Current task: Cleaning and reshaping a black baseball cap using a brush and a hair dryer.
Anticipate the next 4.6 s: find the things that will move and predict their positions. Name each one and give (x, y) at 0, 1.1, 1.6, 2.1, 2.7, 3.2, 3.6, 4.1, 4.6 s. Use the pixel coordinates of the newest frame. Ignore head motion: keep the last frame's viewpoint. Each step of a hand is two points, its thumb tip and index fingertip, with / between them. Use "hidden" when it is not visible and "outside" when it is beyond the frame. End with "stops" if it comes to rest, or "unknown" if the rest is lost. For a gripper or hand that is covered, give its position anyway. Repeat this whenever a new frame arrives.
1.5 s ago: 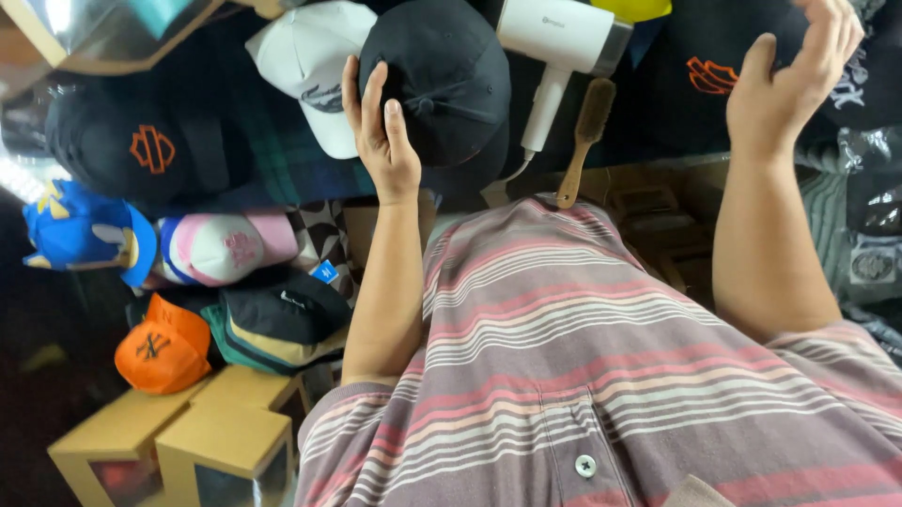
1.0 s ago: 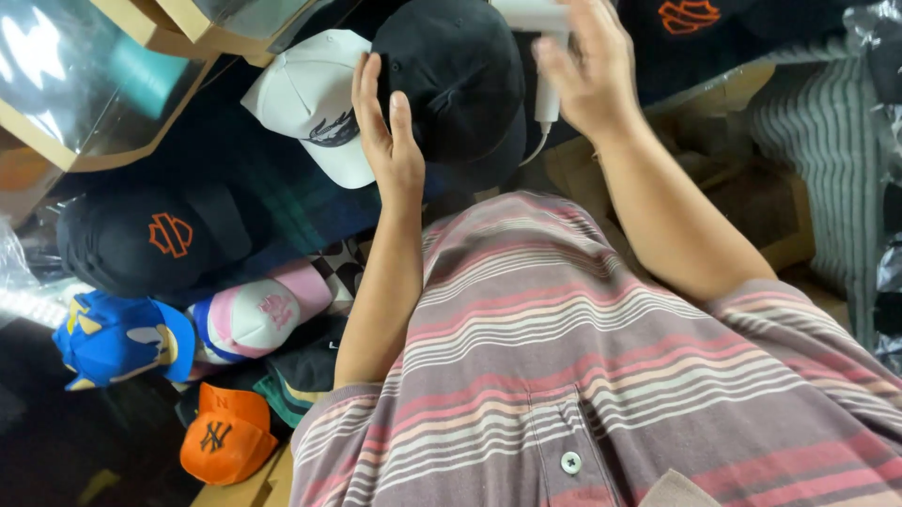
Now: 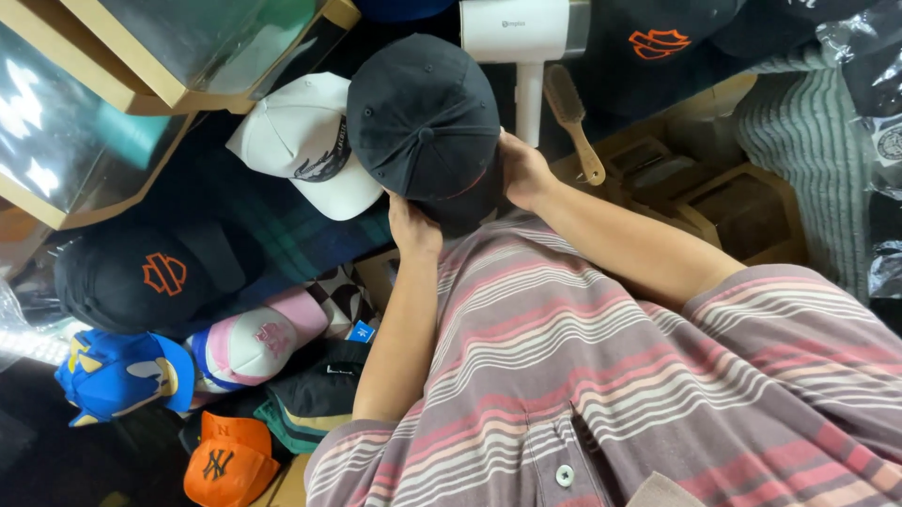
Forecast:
black baseball cap with orange logo: (426, 124) (416, 97) (460, 95) (535, 163) (486, 154) (466, 142) (468, 137) (465, 131) (399, 203)
left hand: (390, 190)/(404, 174) (362, 160)/(345, 120) (381, 178)/(369, 140) (478, 239)/(481, 225) (423, 199)/(419, 194) (403, 181)/(406, 189) (396, 178)/(407, 182) (393, 172)/(400, 166) (312, 235)/(334, 208)
right hand: (497, 130)/(486, 129) (509, 71)/(471, 79) (571, 96)/(540, 57) (600, 151)/(614, 158) (524, 115)/(521, 112) (503, 97)/(497, 104) (516, 98)/(502, 75) (502, 46)/(489, 51) (393, 118)/(385, 153)

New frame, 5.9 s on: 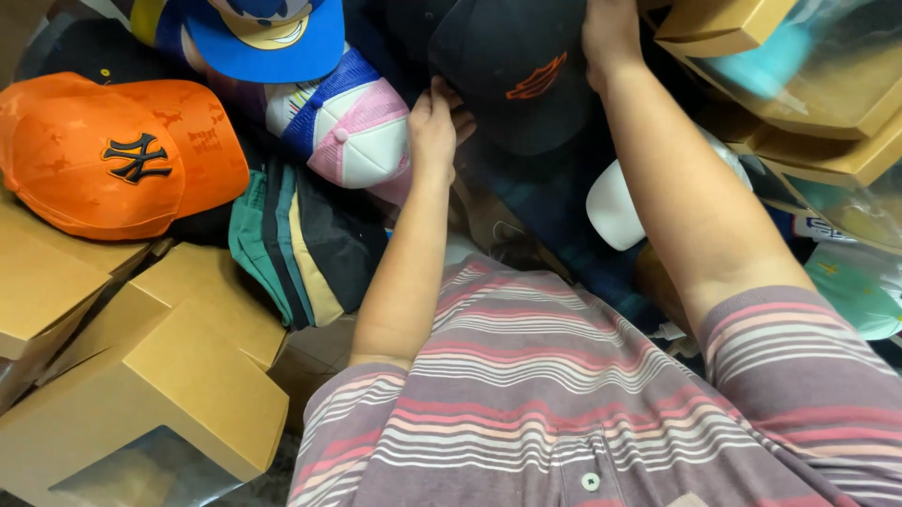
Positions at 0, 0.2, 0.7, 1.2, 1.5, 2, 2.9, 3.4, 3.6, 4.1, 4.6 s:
black baseball cap with orange logo: (517, 68) (502, 58) (517, 40) stops
black baseball cap with orange logo: (772, 385) (772, 385) (772, 385) (772, 385) (772, 385) (772, 385) (772, 385) (772, 385) (772, 385) (772, 385) (774, 417)
white cap with black graphic: (620, 204) (620, 204) (620, 204) (661, 193) (657, 191) (656, 202) (638, 212) (661, 187) (688, 209) stops
left hand: (435, 80)/(453, 85) (439, 87)/(444, 93) (471, 119)/(474, 125) (630, 199)/(610, 169) (640, 209)/(613, 173) (615, 238)/(603, 216) (587, 230)/(575, 201) (598, 207)/(577, 178) (620, 215)/(609, 195) (726, 429)/(734, 417) (746, 402)/(746, 354)
right hand: outside/(562, 14) outside (607, 126)/(598, 110) (639, 243)/(672, 232) (643, 235)/(659, 227) (650, 293)/(645, 262) (697, 305)/(695, 263) (668, 345)/(654, 311) (684, 385)/(678, 366) (684, 371)/(667, 362) (726, 436)/(738, 428)

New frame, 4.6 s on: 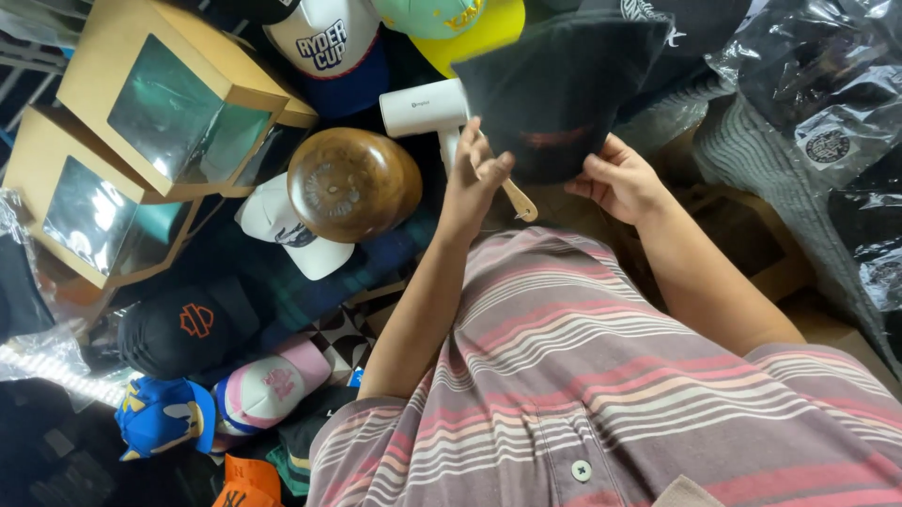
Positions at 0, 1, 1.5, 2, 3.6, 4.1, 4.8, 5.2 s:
black baseball cap with orange logo: (557, 99) (355, 200) (362, 190) (351, 193) (362, 182) (362, 188) (378, 214) (374, 187)
wooden brush: (516, 197) (516, 197) (516, 197) (516, 197) (348, 206) (345, 235) (277, 207) (397, 205)
left hand: (502, 155)/(470, 128) (292, 247)/(279, 228) (333, 242)/(323, 226) (344, 241)/(346, 237) (382, 243)/(340, 227) (374, 252)/(352, 233) (375, 257)/(373, 248) (381, 253)/(372, 244)
right hand: (587, 159)/(580, 140) (371, 115)/(360, 110) (355, 109)/(347, 107) (353, 149)/(344, 129) (395, 212)/(378, 190) (391, 172)/(360, 184) (289, 198)/(303, 178) (435, 232)/(422, 210)

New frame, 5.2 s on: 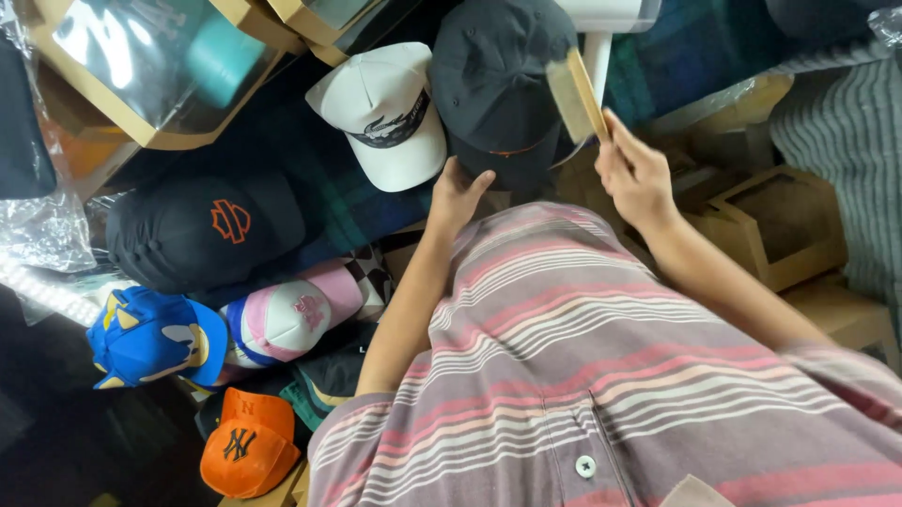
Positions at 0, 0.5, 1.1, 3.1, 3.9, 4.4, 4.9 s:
black baseball cap with orange logo: (502, 87) (503, 91) (504, 97) (509, 92) (491, 96) (493, 109) (494, 102)
wooden brush: (584, 101) (586, 76) (588, 48) hidden (596, 120) (498, 91) hidden
left hand: (495, 169)/(470, 160) (494, 159)/(465, 140) (496, 158)/(471, 144) (492, 162)/(462, 146) (493, 161)/(465, 151) (490, 166)/(456, 152) (494, 159)/(456, 147)

